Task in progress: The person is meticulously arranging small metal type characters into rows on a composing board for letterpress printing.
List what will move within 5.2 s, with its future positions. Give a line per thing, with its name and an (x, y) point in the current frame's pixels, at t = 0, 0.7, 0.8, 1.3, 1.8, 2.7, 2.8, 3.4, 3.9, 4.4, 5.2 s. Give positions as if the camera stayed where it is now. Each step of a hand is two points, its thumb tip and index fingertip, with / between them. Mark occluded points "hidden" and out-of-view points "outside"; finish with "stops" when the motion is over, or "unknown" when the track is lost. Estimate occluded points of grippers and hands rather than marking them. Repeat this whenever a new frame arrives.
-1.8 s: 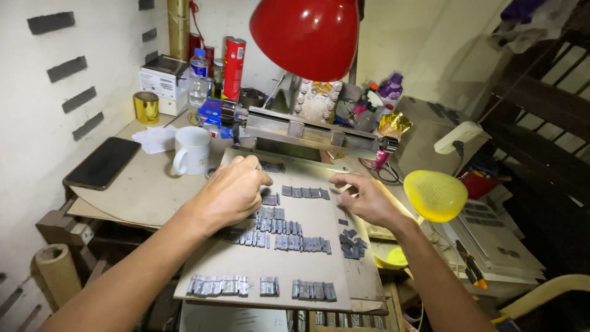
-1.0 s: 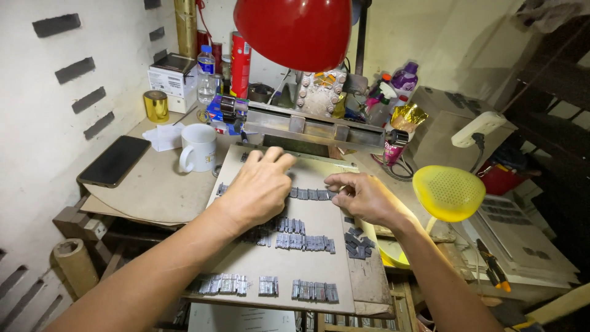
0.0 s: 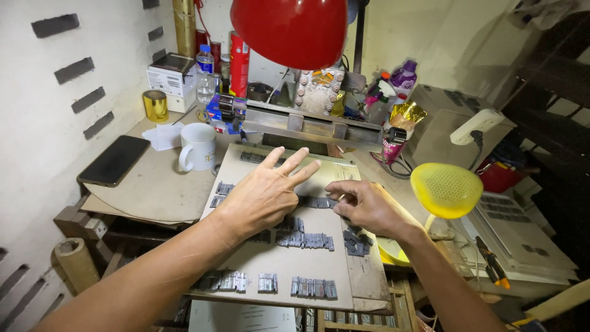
row of metal type: (221, 281) (221, 281) (221, 281) (221, 281) (221, 281) (212, 281) (212, 284) (244, 206) (256, 169) (253, 170) (238, 171)
left hand: (286, 197)/(280, 204) (226, 192)/(245, 186) (170, 209)/(213, 180) (154, 256)/(171, 234) (187, 314)/(203, 250) (198, 312)/(209, 285) (198, 314)/(208, 293) (241, 224)/(241, 217) (255, 179)/(255, 169) (245, 177)/(251, 165) (230, 170)/(237, 166)
right hand: (335, 213)/(323, 193) (352, 214)/(346, 195) (356, 229)/(349, 214) (367, 245)/(361, 230) (295, 313)/(284, 282) (212, 308)/(220, 286) (207, 308)/(216, 293) (233, 228)/(235, 208) (256, 179)/(258, 165) (257, 179)/(260, 168) (246, 179)/(241, 165)

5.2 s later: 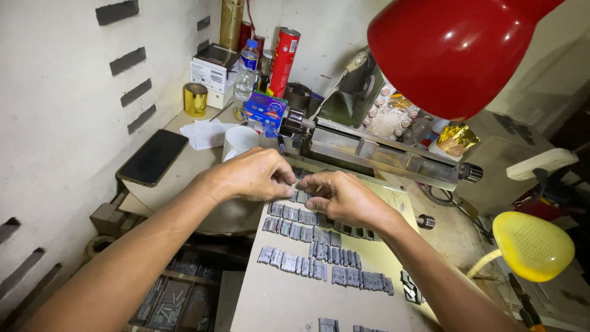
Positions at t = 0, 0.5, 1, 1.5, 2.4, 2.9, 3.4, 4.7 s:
small block of metal type: (328, 326) (328, 326) (328, 330) outside (345, 206) hidden hidden (323, 206)
short row of metal type: (367, 329) (367, 329) (367, 329) (367, 329) (367, 329) (367, 329) (367, 329) outside
left hand: (290, 195)/(295, 190) (288, 218)/(296, 215) outside outside (343, 218)/(344, 202) (318, 202)/(321, 205) (281, 219)/(278, 224) outside
right hand: (305, 207)/(298, 188) (351, 232)/(337, 223) outside outside (350, 224)/(349, 212) (347, 216)/(341, 204) (326, 209)/(320, 200) outside

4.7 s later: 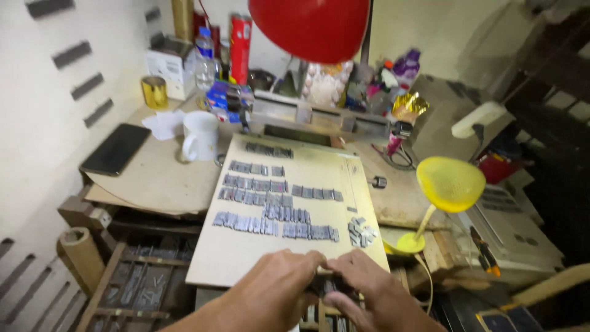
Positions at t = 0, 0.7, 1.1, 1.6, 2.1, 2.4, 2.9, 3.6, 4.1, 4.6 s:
short row of metal type: (324, 282) (337, 203) (315, 168) (311, 173) (306, 172) (301, 172) hidden hidden hidden (301, 173)
left hand: (317, 297)/(319, 273) (337, 196)/(333, 194) (312, 171)/(310, 161) (302, 172)/(305, 163) (274, 160)/(280, 160) (237, 152)/(243, 153) (223, 153)/(230, 153) (189, 164)/(198, 160) (176, 170)/(185, 166) (176, 184)/(190, 165)
right hand: (324, 297)/(325, 277) (336, 216)/(330, 207) (314, 173)/(311, 163) (321, 182)/(314, 165) (314, 181)/(307, 166) (310, 179)/(304, 165) (277, 164)/(268, 154) (264, 162)/(269, 167) (267, 166)/(271, 169) (286, 161)/(291, 171)

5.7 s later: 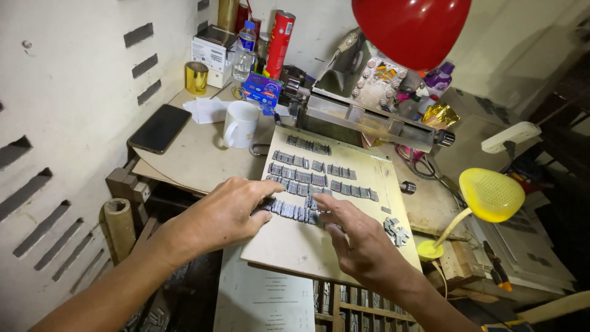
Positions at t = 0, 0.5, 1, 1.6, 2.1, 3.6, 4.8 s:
long row of shiny metal type: (290, 211) (293, 211) (289, 241) (283, 251) stops
loose row of metal type: (327, 207) (327, 207) (327, 207) (327, 207) (327, 207) (327, 207) (293, 218)
left hand: (268, 215)/(285, 190) (267, 212)/(284, 203) (262, 241)/(262, 242) (261, 251)/(278, 224) (297, 230)/(301, 245) (290, 239)/(296, 250) (253, 221)/(268, 223)
right hand: (329, 230)/(315, 197) (329, 236)/(314, 193) (325, 268)/(312, 230) (342, 276)/(329, 239) (380, 246)/(378, 211) (393, 265)/(383, 237) (316, 231)/(306, 197)

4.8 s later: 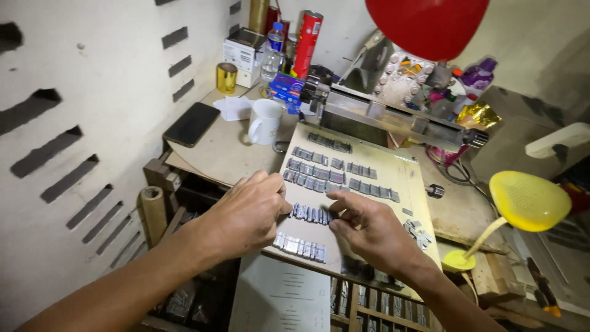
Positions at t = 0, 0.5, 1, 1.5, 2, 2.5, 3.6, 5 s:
loose row of metal type: (311, 214) (295, 221) (295, 221) (297, 223) (298, 222) (300, 222) (297, 225) (304, 230)
left hand: (269, 214)/(285, 217) (267, 240)/(254, 243) (267, 223)/(281, 212) (271, 222)/(290, 211) (281, 227)/(291, 220) (289, 231)/(292, 224) (285, 218)/(300, 217) (255, 187)/(284, 177)
right hand: (332, 228)/(324, 194) (326, 235)/(311, 196) (310, 235)/(303, 197) (309, 237)/(307, 196) (305, 234)/(304, 212) (305, 227)/(300, 214) (309, 227)/(300, 223) (346, 199)/(340, 185)

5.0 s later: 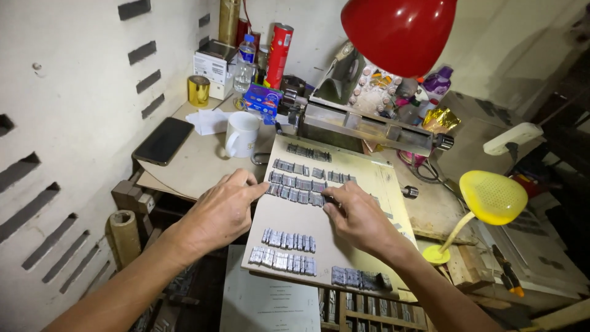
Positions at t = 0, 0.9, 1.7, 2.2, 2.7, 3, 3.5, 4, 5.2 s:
long row of gray metal type: (299, 196) (300, 205) (322, 217) (347, 235) (348, 236) (330, 231) (330, 231) (330, 231) (348, 235)
left hand: (240, 202)/(268, 190) (233, 206)/(267, 200) (265, 211)/(290, 220) (292, 229)/(308, 246) (294, 227)/(313, 238) (236, 230)/(255, 227) (221, 248)/(254, 247) (217, 248)/(255, 233) (321, 233)/(335, 222)
right hand: (331, 206)/(324, 193) (358, 202)/(345, 193) (362, 226)/(348, 211) (389, 237)/(373, 224) (390, 240)/(374, 223) (345, 263)/(337, 251) (315, 260)/(310, 257) (356, 245)/(342, 231) (377, 244)/(364, 231)

